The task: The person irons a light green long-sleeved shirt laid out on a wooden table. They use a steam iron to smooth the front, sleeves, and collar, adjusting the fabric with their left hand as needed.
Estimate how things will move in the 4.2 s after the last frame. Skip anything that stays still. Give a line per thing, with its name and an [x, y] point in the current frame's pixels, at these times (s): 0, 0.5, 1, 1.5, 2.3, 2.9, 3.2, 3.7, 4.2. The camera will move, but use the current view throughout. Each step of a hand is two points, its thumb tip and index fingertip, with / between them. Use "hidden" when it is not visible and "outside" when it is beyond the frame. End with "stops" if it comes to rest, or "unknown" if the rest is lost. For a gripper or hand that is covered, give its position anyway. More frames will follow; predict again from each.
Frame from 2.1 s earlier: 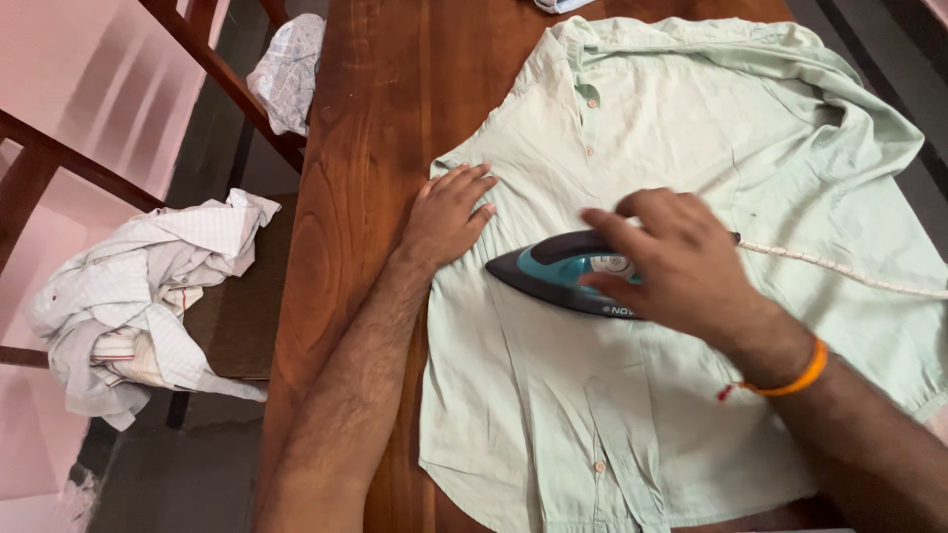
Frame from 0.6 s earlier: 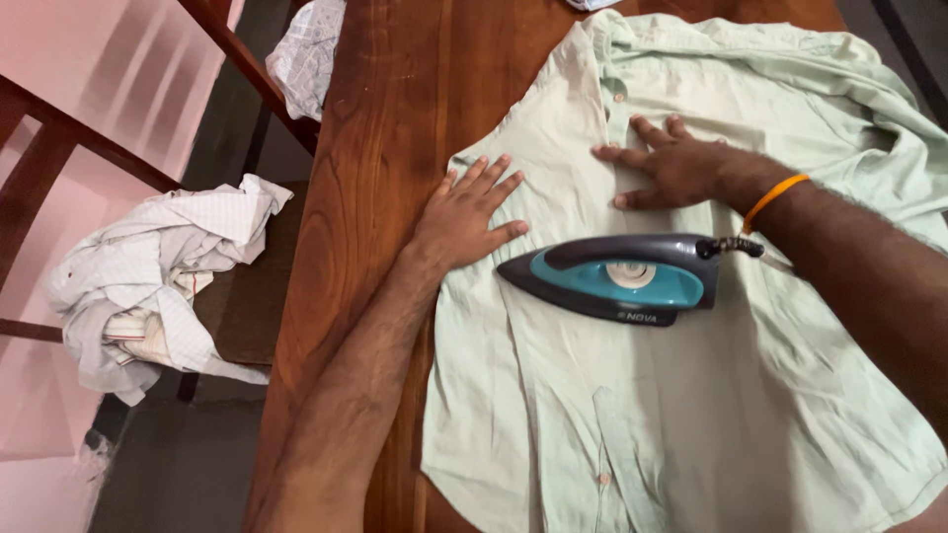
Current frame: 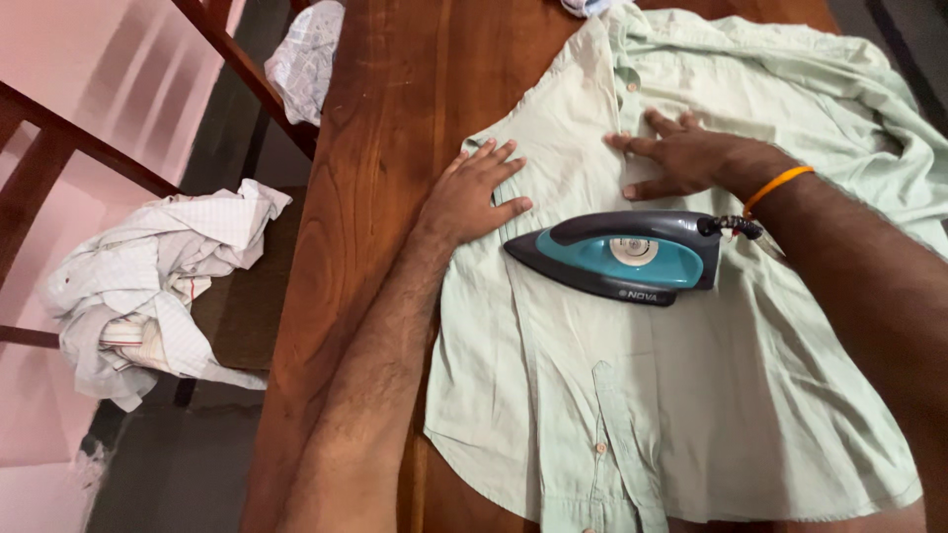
teal and black iron: [622, 255] [611, 266] [594, 199] [590, 246] [590, 208] [597, 210] [605, 249] [605, 272] [608, 325]
light green long-sleeved shirt: [681, 249] [676, 259] [669, 249] [665, 259] stops
left hand: [532, 205]/[523, 160] [504, 182]/[499, 164] [495, 184]/[495, 156] [501, 176]/[490, 149] [495, 180]/[489, 139] stops
right hand: [621, 192]/[607, 139] [591, 274]/[575, 207] [570, 169]/[594, 150] [583, 234]/[591, 200] [572, 187]/[596, 167] [572, 192]/[591, 163] [576, 238]/[592, 204] [590, 273]/[591, 232] [587, 322]/[590, 280]

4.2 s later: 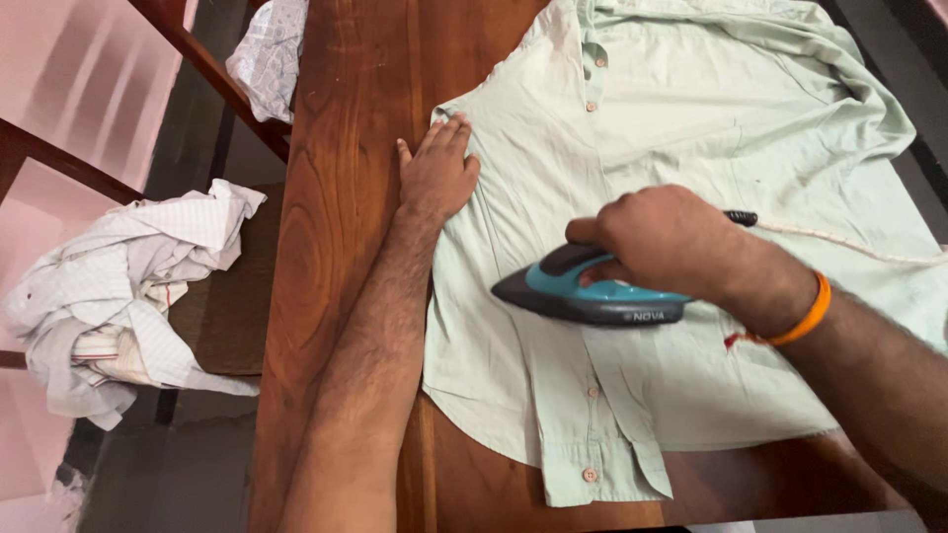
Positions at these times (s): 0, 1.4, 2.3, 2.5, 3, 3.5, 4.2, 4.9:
teal and black iron: [607, 283] [626, 318] [639, 280] [645, 270] [645, 270] [645, 270] [645, 270] [598, 206]
light green long-sleeved shirt: [652, 219] [652, 219] [652, 219] [652, 219] [668, 222] [697, 203] [683, 207] [683, 207]
left hand: [471, 158]/[463, 125] [504, 175]/[488, 132] [621, 466]/[656, 393] [617, 473]/[655, 391] [635, 474]/[676, 393] [669, 459]/[708, 372] [639, 378]/[641, 321] [646, 415]/[649, 335]
right hand: [583, 286]/[583, 246] [592, 293]/[620, 266] [599, 253]/[600, 205] [626, 199]/[589, 155] [633, 215]/[602, 160] [660, 188]/[637, 137] [676, 171]/[661, 147] [573, 178]/[570, 151]

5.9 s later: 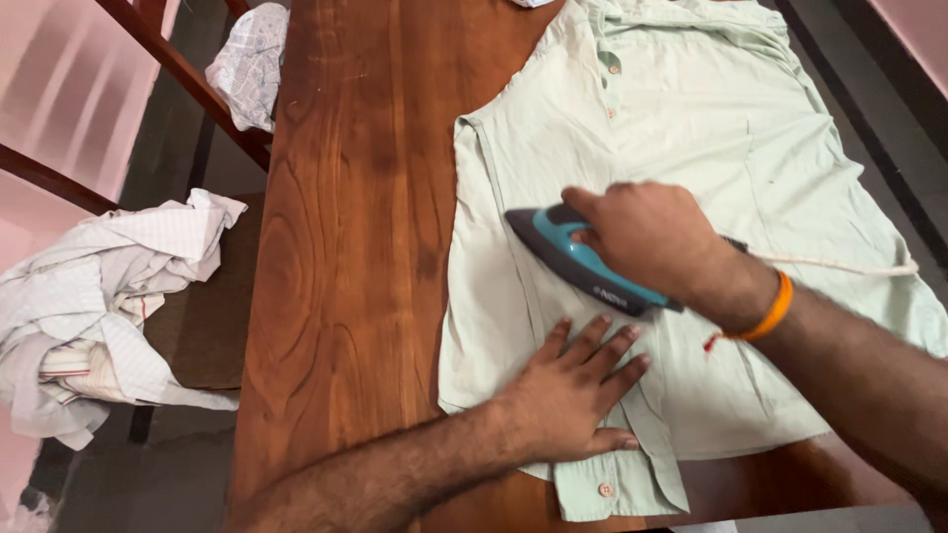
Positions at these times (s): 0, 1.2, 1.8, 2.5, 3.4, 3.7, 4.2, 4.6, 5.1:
teal and black iron: [604, 259] [616, 272] [616, 263] [632, 252] [632, 252] [632, 252] [589, 220] [568, 208] [607, 283]
left hand: [636, 446]/[639, 356] [638, 455]/[639, 385] [640, 459]/[644, 388] [645, 418]/[677, 374] [613, 295]/[617, 257] [593, 319]/[584, 258] [641, 456]/[669, 380] [638, 458]/[668, 380] [622, 403]/[612, 346]
right hand: [581, 235]/[580, 208] [587, 255]/[600, 226] [588, 236]/[601, 213] [559, 267]/[538, 219] [509, 271]/[494, 249] [598, 233]/[609, 169] [565, 189]/[600, 178] [547, 174]/[576, 163] [580, 260]/[610, 236]

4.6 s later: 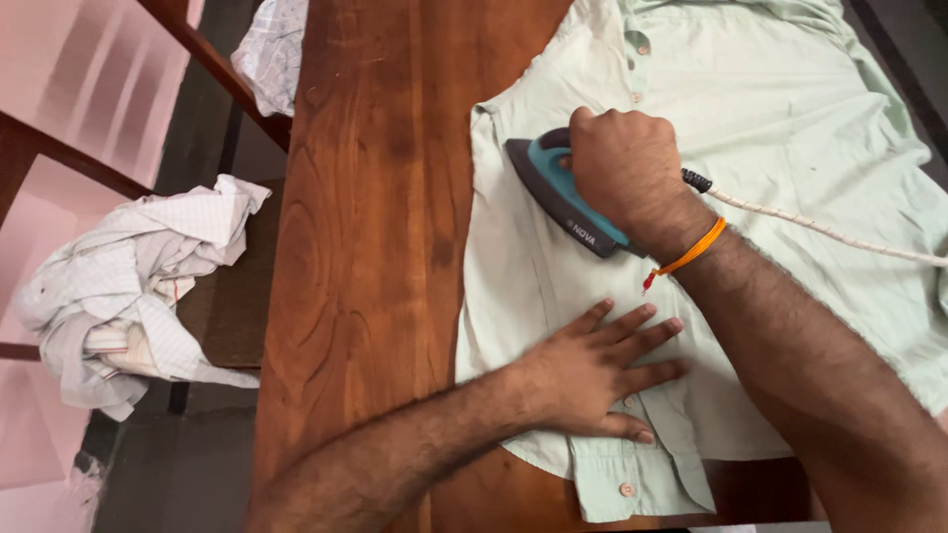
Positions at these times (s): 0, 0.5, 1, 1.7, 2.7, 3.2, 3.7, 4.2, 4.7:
teal and black iron: [584, 191] [621, 268] [639, 272] [596, 239] [629, 338] [633, 373] [626, 372] stops
left hand: [649, 443]/[682, 367] [634, 389]/[625, 332] [557, 205]/[546, 153] [515, 177]/[509, 121] [518, 181]/[506, 127] [508, 193]/[495, 135] [507, 197]/[493, 140] stops
right hand: [563, 156]/[593, 144] [594, 244]/[626, 220] [614, 261]/[630, 232] [552, 240]/[582, 207] [589, 343]/[619, 301] [606, 371]/[627, 336] [605, 375]/[628, 345] [608, 370]/[625, 340] [620, 375]/[624, 347]

